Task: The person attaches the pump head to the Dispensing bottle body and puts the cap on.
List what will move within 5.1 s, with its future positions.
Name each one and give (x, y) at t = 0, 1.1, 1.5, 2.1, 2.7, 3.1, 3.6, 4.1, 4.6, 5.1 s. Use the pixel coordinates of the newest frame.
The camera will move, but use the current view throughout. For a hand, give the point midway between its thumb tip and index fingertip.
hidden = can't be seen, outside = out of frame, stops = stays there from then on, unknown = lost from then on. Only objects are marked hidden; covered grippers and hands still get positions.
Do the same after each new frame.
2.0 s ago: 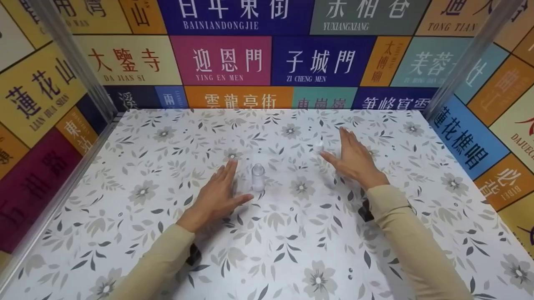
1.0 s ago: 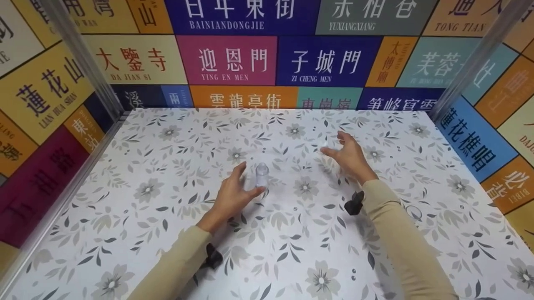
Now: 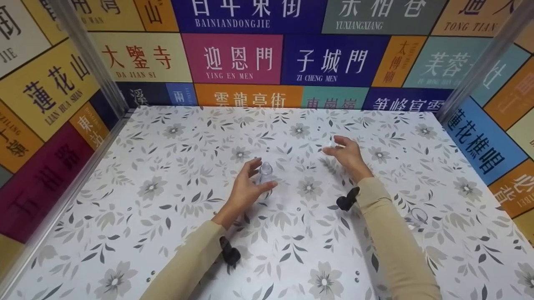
white pump head: (331, 144) (331, 144) (329, 143) (329, 143) (327, 141) (322, 138) (312, 138) (300, 137) (295, 141) (290, 144)
right hand: (334, 139) (330, 141) (330, 141) (330, 141) (328, 137) (323, 136) (315, 135) (306, 136) (299, 137) (292, 137)

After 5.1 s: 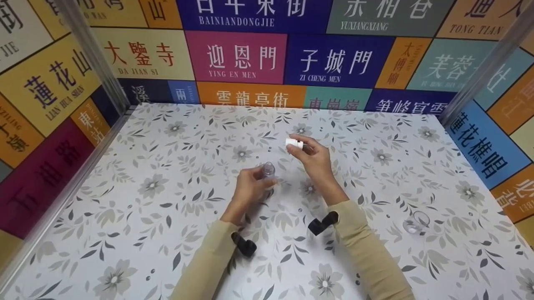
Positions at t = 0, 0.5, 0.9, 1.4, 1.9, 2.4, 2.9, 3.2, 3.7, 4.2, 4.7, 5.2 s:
white pump head: (293, 144) (286, 145) (282, 145) (276, 145) (272, 149) (270, 152) (270, 155) (269, 157) stops
right hand: (295, 137) (293, 141) (288, 139) (282, 141) (276, 146) (274, 149) (274, 152) stops

